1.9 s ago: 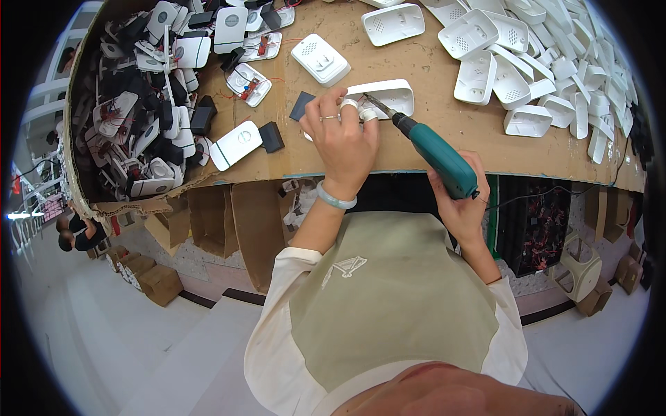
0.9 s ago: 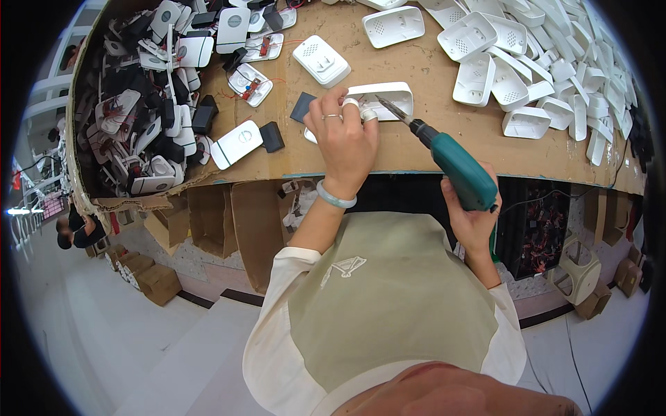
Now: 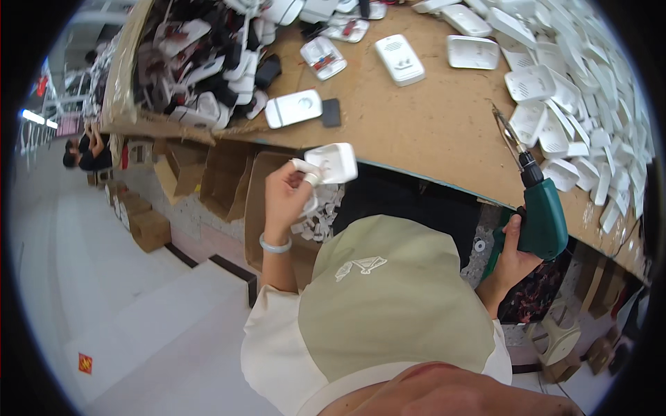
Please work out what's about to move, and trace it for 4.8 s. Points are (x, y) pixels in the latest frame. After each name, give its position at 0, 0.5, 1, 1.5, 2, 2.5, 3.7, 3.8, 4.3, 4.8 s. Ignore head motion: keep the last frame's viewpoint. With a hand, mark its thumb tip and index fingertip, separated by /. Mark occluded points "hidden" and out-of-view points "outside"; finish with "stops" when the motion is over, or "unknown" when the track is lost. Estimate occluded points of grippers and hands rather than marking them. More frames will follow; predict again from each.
green soldering gun: (541, 215) (534, 207) (538, 192) (542, 199) (541, 193) (539, 192) (531, 208) (530, 208) (504, 188) (519, 193)
white plastic shell: (400, 59) (400, 59) (406, 61) (452, 103) (451, 98) (451, 98) (451, 98) (451, 98) (451, 98) (454, 91)
white cover plate with wired circuit board: (346, 29) (346, 29) (346, 29) (346, 29) (366, 36) (359, 68) (384, 89) (386, 91) (399, 102) hidden
white cover plate with black speaker box: (318, 8) (318, 8) (318, 8) (318, 8) (318, 8) (345, 22) (369, 52) (369, 52) (381, 65) (403, 90)
left hand: (319, 175)/(321, 172) (336, 211)/(327, 209) (385, 62)/(400, 42) (440, 94)/(432, 87) (375, 36)/(375, 28) (356, 77)/(352, 74) (394, 116)/(399, 107) (398, 119)/(401, 110) (423, 128)/(420, 118) (449, 119)/(457, 108)
right hand: (516, 216)/(531, 206) (508, 206)/(522, 197) (514, 193)/(521, 188) (516, 198)/(524, 189) (515, 194)/(523, 187) (513, 193)/(523, 186) (504, 208)/(514, 203) (503, 209)/(512, 203) (488, 194)/(501, 190) (497, 197)/(509, 194)

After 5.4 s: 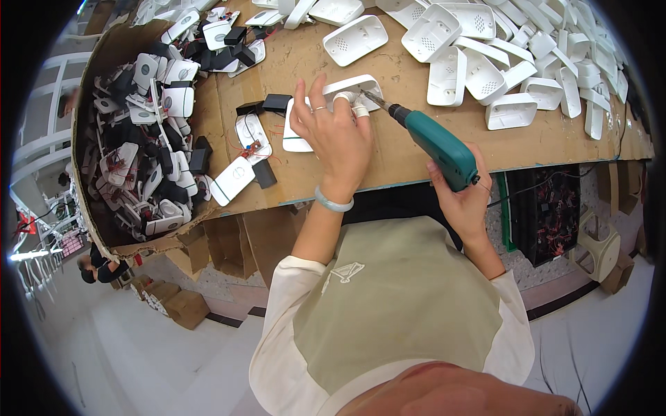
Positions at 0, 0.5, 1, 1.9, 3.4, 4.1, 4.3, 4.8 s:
green soldering gun: (439, 148) (436, 149) (436, 149) (434, 146) (468, 161) (466, 157) (454, 153) (438, 143)
left hand: (355, 112)/(348, 110) (358, 112)/(349, 106) (358, 112)/(350, 107) (357, 113)/(348, 105) (358, 122)/(331, 99) (357, 116)/(346, 108) (357, 112)/(350, 104) (352, 103)/(347, 96)
right hand: (431, 162)/(441, 152) (430, 164)/(442, 153) (431, 164)/(442, 153) (429, 161)/(440, 149) (447, 177)/(461, 163) (445, 174)/(459, 160) (440, 170)/(452, 158) (430, 158)/(442, 146)

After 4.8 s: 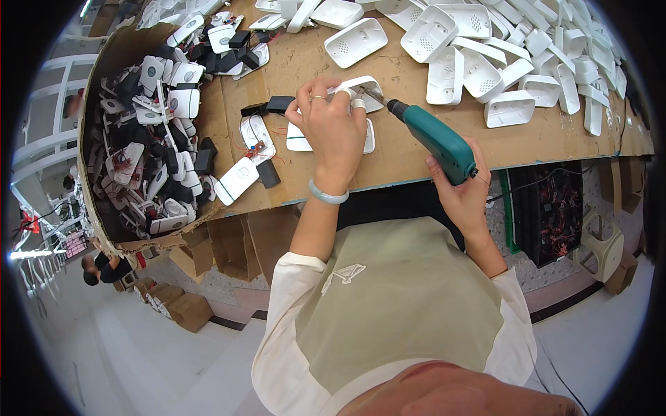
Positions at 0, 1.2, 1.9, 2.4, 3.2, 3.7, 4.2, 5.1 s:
green soldering gun: (438, 141) (434, 142) (444, 147) (519, 146) (542, 107) (543, 77) (546, 92) (554, 95)
left hand: (354, 105)/(348, 98) (354, 104)/(349, 96) (354, 106)/(351, 101) (352, 110)/(348, 102) (512, 186)/(509, 147) (522, 144)/(510, 128) (506, 149)/(490, 135) (508, 175)/(502, 155)
right hand: (430, 157)/(442, 145) (428, 157)/(440, 146) (434, 163)/(446, 152) (489, 156)/(492, 140) (454, 250)/(493, 230) (249, 267)/(274, 245) (277, 319)/(276, 289) (581, 256)/(581, 245)

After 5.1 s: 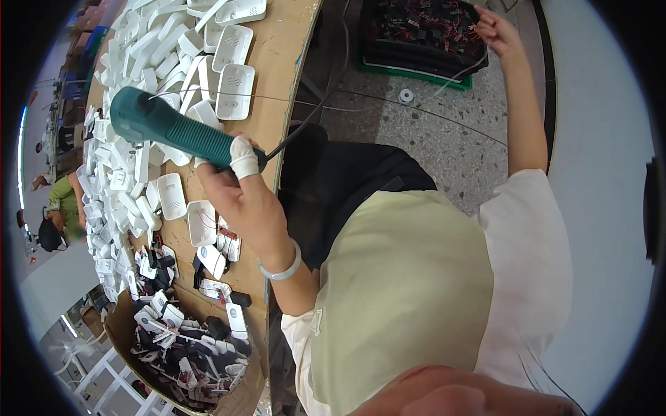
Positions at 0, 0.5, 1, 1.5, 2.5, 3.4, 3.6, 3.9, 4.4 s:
green soldering gun: (151, 119) (142, 145) (143, 132) (235, 83) (234, 71) (248, 74) (243, 80) (268, 83) (246, 95)
white plastic shell: (202, 223) (202, 223) (202, 223) (202, 223) (177, 275) hidden hidden hidden hidden
white plastic shell: (171, 197) (171, 197) (171, 197) (171, 197) (171, 197) (171, 197) (171, 197) (193, 199) (210, 224)
white cover plate with wired circuit board: (229, 240) (229, 240) (229, 240) (229, 240) (195, 287) hidden hidden hidden hidden
white cover plate with black speaker box: (212, 260) (212, 260) (212, 260) (212, 260) (203, 309) (190, 290) (190, 290) (190, 290) (197, 284)
white plastic shell: (150, 216) (150, 216) (150, 216) (150, 216) (150, 216) (150, 216) (150, 216) (162, 213) (170, 214)
left hand: (227, 152)/(220, 150) (226, 155)/(219, 158) (239, 151)/(217, 150) (292, 146)/(248, 143) (207, 347)/(189, 308) (337, 270)/(342, 274) (228, 245)/(223, 251) (196, 216)/(189, 211) (219, 278)/(204, 281)

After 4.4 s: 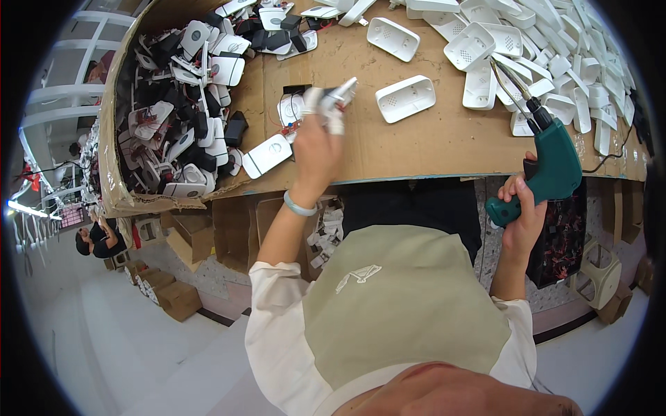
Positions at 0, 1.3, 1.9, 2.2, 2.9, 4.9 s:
green soldering gun: (554, 162) (498, 174) (475, 160) (472, 157) (470, 158) (504, 188)
white cover plate with black speaker box: (337, 98) (384, 128) (390, 133) stops
left hand: (332, 115)/(316, 93) (404, 132)/(406, 120) (408, 110)/(400, 104) (408, 111)/(400, 103) (408, 110)/(401, 103) (306, 408)/(289, 349)
right hand: (517, 178)/(524, 153) (476, 188)/(483, 184) (468, 177)/(473, 164) (467, 176)/(472, 162) (468, 178)/(472, 162) (480, 204)/(491, 190)

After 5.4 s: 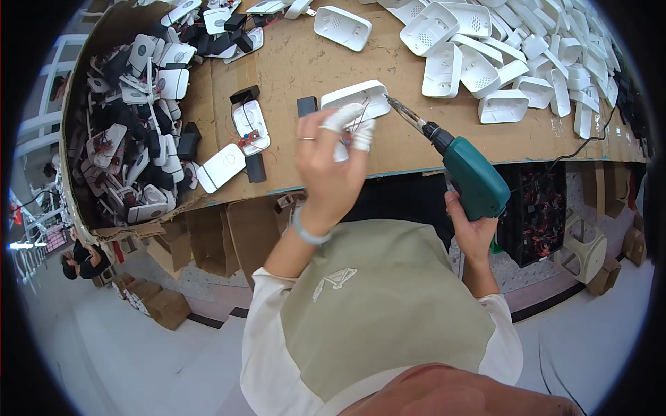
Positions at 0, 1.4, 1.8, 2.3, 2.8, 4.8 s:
green soldering gun: (473, 176) (438, 160) (438, 159) (438, 158) (451, 161) (601, 230)
left hand: (368, 129)/(351, 107) (362, 113)/(353, 106) (361, 111)/(353, 108) (362, 110)/(353, 106) (361, 109)/(353, 105) (459, 149)/(471, 127)
right hand: (447, 195)/(457, 182) (431, 180)/(438, 161) (431, 179)/(441, 158) (432, 178)/(440, 160) (437, 182)/(441, 171) (570, 201)/(587, 197)

